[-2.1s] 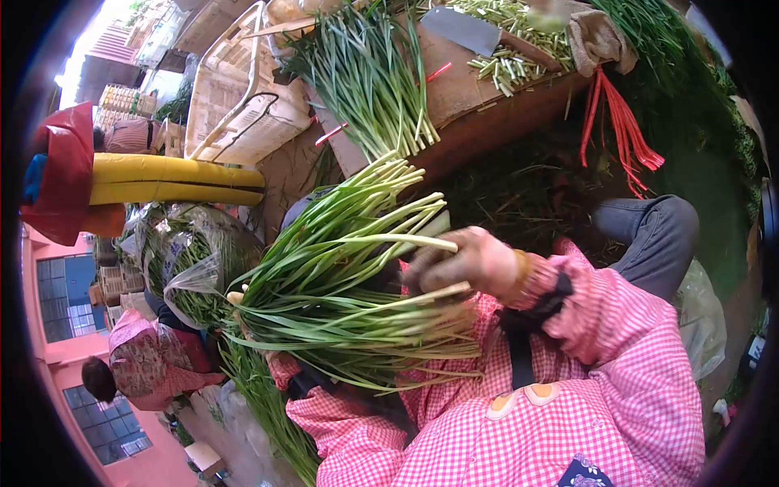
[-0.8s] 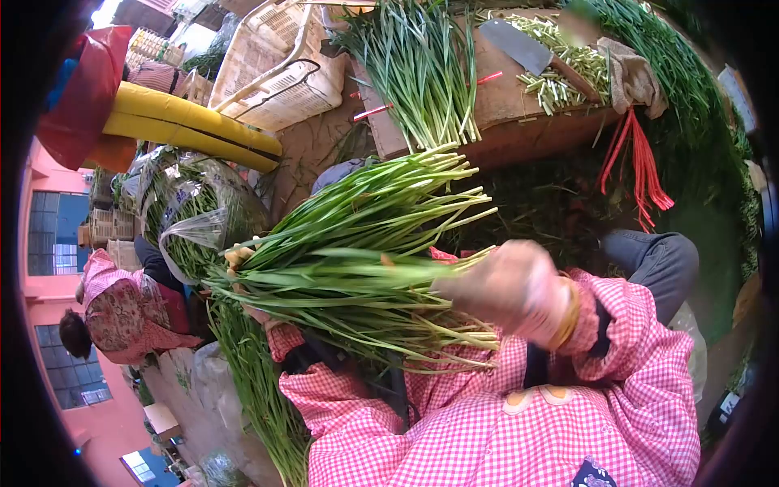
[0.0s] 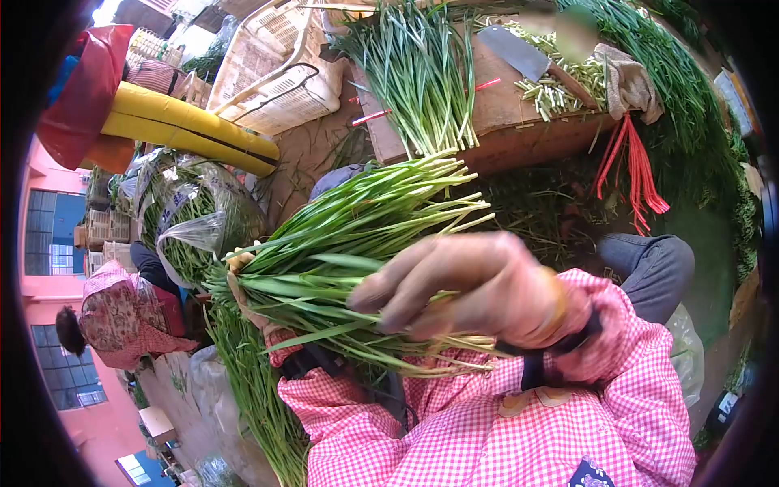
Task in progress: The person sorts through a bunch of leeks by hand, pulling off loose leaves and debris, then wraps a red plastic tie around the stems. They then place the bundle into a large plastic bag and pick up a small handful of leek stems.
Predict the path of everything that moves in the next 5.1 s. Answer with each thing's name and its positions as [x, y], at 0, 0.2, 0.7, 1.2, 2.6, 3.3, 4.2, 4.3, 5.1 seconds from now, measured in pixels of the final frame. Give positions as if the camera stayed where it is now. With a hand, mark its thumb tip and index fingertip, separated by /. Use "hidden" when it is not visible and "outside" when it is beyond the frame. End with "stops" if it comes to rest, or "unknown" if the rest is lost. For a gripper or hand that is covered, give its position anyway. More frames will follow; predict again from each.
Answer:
bunch of green leeks: [347, 262] [355, 269] [357, 269] [359, 274] [357, 284] [344, 288] [342, 284] [343, 291] [341, 291]
left hand: [232, 276]/[232, 253] [233, 278]/[235, 258] [229, 281]/[224, 260] [233, 274]/[227, 255] [224, 277]/[234, 271] [215, 289]/[226, 276] [216, 280]/[228, 274] [218, 284]/[230, 272] [223, 287]/[218, 270]
right hand: [438, 320]/[408, 310] [581, 255]/[563, 260] [458, 287]/[468, 266] [419, 248]/[412, 236] [511, 234]/[513, 215] [385, 266]/[392, 256] [423, 328]/[414, 316] [439, 289]/[432, 274] [411, 278]/[394, 245]

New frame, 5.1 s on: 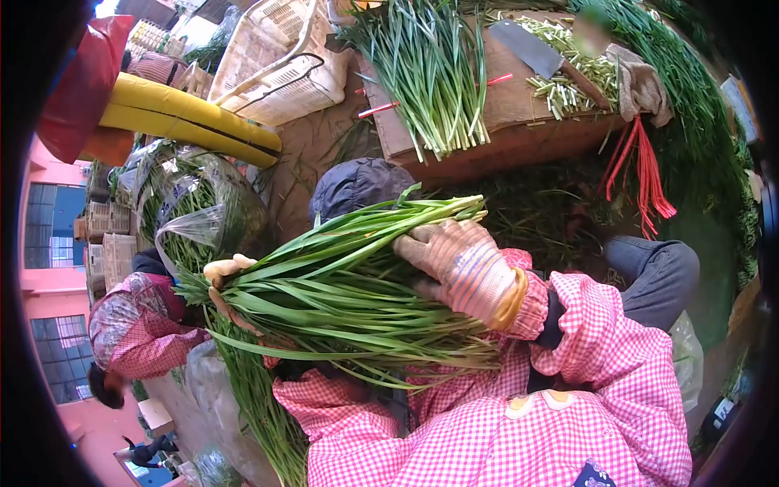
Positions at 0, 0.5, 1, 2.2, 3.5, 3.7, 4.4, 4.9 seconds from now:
bunch of green leeks: [347, 292] [348, 293] [360, 291] [366, 288] [366, 292] [368, 293] [367, 296] [364, 305]
left hand: [223, 286]/[218, 268] [215, 295]/[213, 287] [218, 292]/[214, 278] [212, 298]/[220, 292] [213, 312]/[211, 323] [207, 307]/[205, 321] [199, 316]/[199, 334] [194, 318]/[193, 334]
right hand: [420, 281]/[404, 246] [490, 190]/[475, 192] [571, 206]/[570, 186] [447, 244]/[463, 221] [503, 190]/[498, 179] [548, 197]/[544, 188] [492, 181]/[487, 183] [476, 219]/[463, 200]

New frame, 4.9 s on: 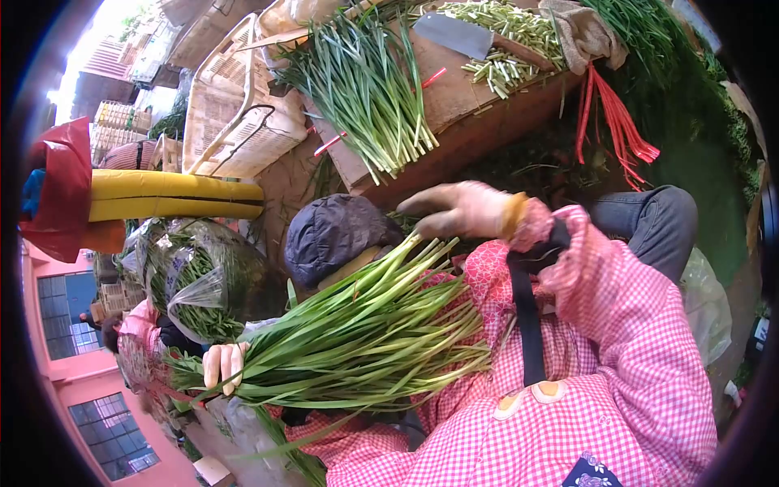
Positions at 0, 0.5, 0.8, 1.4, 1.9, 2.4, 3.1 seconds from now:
bunch of green leeks: [353, 335] [342, 318] [340, 323] [338, 324] [351, 322] stops
left hand: [208, 377]/[211, 390] [210, 366]/[204, 363] [213, 369]/[217, 355] [210, 376]/[210, 379] [217, 369]/[224, 352] [213, 358]/[219, 338] [217, 353]/[226, 336]
right hand: [428, 233]/[416, 215] [420, 167]/[414, 159] [399, 232]/[399, 212] [396, 214]/[396, 212] [409, 201]/[401, 199] [400, 230]/[394, 213] [398, 221]/[394, 213]

